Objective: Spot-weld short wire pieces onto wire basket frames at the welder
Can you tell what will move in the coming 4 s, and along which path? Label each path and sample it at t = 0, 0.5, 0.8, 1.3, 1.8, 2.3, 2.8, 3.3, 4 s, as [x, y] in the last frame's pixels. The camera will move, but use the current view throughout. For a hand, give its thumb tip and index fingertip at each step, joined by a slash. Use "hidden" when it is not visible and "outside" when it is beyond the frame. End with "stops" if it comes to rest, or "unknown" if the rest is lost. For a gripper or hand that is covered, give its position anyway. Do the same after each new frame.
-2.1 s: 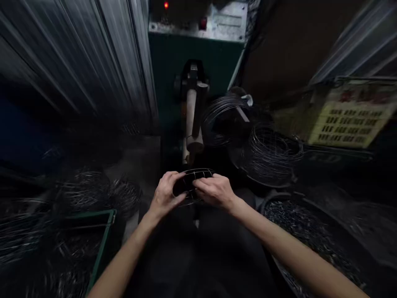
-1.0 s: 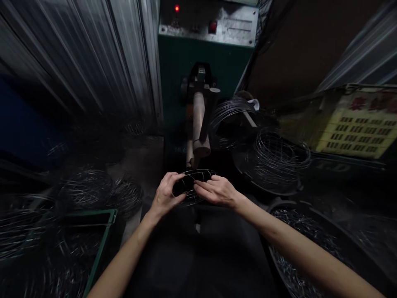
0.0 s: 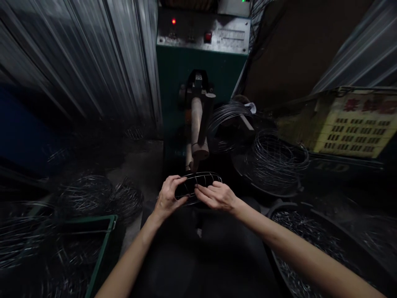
oval wire basket frame: [198, 187] [197, 182] [196, 180] [193, 181] [202, 192] [213, 206] [206, 199] [200, 193] [197, 187]
short wire piece: hidden hidden hidden hidden hidden [248, 227] [201, 195] [196, 191] [194, 187]
left hand: [186, 194]/[186, 179] [186, 189]/[186, 174] [184, 186]/[185, 172] [176, 190]/[167, 172] unknown
right hand: [202, 192]/[197, 192] [199, 187]/[196, 187] [199, 186]/[195, 186] [275, 226]/[272, 220] [295, 269]/[294, 269] [256, 240]/[250, 231] [208, 203]/[202, 196] [203, 196]/[197, 194] [199, 194]/[192, 192]

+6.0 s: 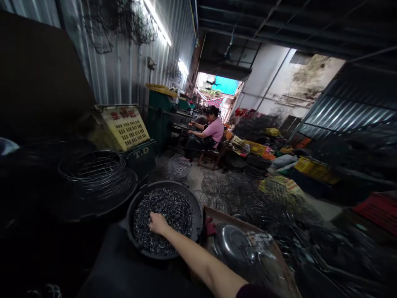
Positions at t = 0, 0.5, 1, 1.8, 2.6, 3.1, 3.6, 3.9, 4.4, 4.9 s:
right hand: [150, 223]/[150, 219] [91, 297]/[78, 295] outside outside outside outside outside outside [155, 241]/[156, 236] [166, 237]/[163, 232]

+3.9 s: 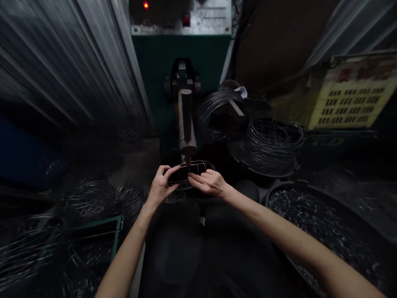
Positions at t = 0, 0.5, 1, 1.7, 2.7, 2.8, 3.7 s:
oval wire basket frame: [192, 175] [188, 174] [204, 203] [205, 196] [194, 185] [195, 185] [192, 174]
short wire piece: hidden hidden hidden [228, 205] [190, 184] [191, 183] [189, 175]
left hand: [177, 182]/[179, 166] [173, 187]/[160, 169] [185, 209]/[183, 191] [186, 202]/[191, 184] [177, 196]/[180, 177] [177, 195]/[180, 176] [175, 183]/[179, 167]
right hand: [194, 179]/[189, 179] [291, 230]/[290, 227] [303, 243]/[300, 233] [236, 212]/[231, 205] [199, 190]/[188, 188] [200, 188]/[189, 187] [197, 180]/[189, 180]

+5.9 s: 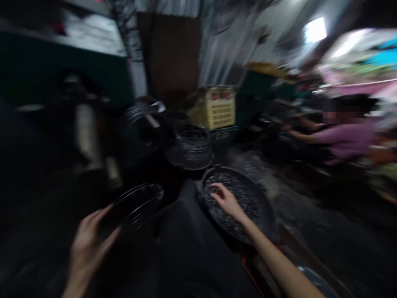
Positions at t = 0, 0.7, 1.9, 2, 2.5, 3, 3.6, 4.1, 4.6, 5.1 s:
oval wire basket frame: [132, 208] [131, 220] [124, 207] [123, 208] [122, 206] [121, 204] [122, 203] [118, 206] [130, 216] [140, 215]
short wire piece: hidden [125, 219] [119, 212] [118, 213] [119, 212] [117, 208] [116, 205] hidden hidden hidden
short wire piece: hidden hidden hidden hidden hidden hidden hidden hidden [219, 210] [132, 213]
left hand: [122, 224]/[116, 207] [115, 236]/[115, 212] [108, 227]/[106, 207] [107, 228]/[105, 208] [103, 227]/[103, 208] [102, 222]/[103, 202] [104, 220]/[100, 199] [100, 227]/[66, 218] [112, 235]/[100, 220] [122, 232]/[121, 210]
right hand: [211, 196]/[207, 191] [137, 220]/[126, 223] [130, 212]/[122, 215] [129, 212]/[121, 216] [130, 213]/[120, 216] [126, 208]/[119, 211] [127, 206]/[117, 210] [217, 216]/[218, 216] [219, 210]/[219, 208] [142, 220]/[133, 216]

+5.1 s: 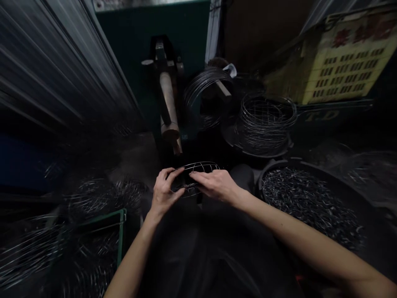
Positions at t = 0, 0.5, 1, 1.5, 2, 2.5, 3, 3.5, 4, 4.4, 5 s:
oval wire basket frame: [195, 179] [187, 174] [183, 170] [181, 164] [181, 162] [181, 163] [181, 163] [190, 177] [192, 177] stops
short wire piece: [190, 175] [183, 173] [180, 171] [178, 164] [178, 164] [178, 164] hidden hidden hidden hidden hidden
short wire piece: hidden hidden hidden hidden hidden hidden hidden hidden [247, 197] [241, 201] [188, 178]
left hand: [181, 186]/[182, 169] [176, 182]/[173, 167] [173, 178]/[169, 164] [170, 172]/[168, 158] [169, 172]/[167, 158] [170, 171]/[167, 157] [170, 173]/[155, 157] [177, 185]/[172, 171] [182, 185]/[175, 169] [183, 185]/[180, 170] [183, 187]/[183, 170]
right hand: [197, 183]/[190, 177] [190, 178]/[183, 178] [186, 175]/[181, 174] [184, 170]/[179, 169] [184, 169]/[179, 167] [183, 169]/[178, 167] [272, 201]/[271, 196] [280, 223]/[281, 225] [257, 201]/[253, 198] [246, 201]/[244, 202] [196, 185]/[188, 179]

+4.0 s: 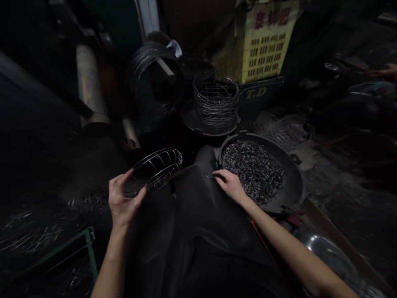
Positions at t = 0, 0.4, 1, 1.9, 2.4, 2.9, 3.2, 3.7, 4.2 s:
oval wire basket frame: [153, 171] [153, 172] [155, 173] [148, 174] [149, 176] [146, 174] [147, 172] [146, 170] [144, 168]
short wire piece: [210, 175] [204, 181] [148, 175] [146, 176] [146, 178] [142, 174] [143, 173] [142, 173] [140, 172]
left hand: [144, 184]/[130, 169] [145, 183]/[137, 168] [145, 185]/[140, 167] [138, 187]/[133, 169] [140, 186]/[136, 169] [138, 186]/[130, 170] [137, 185]/[131, 168] [138, 183]/[131, 167] [136, 182]/[128, 166]
right hand: [217, 177]/[214, 175] [208, 180]/[207, 180] [157, 179]/[149, 176] [154, 178]/[148, 176] [154, 175]/[152, 179] [149, 174]/[146, 177] [149, 172]/[146, 175] [147, 171]/[144, 173] [145, 170]/[143, 173]

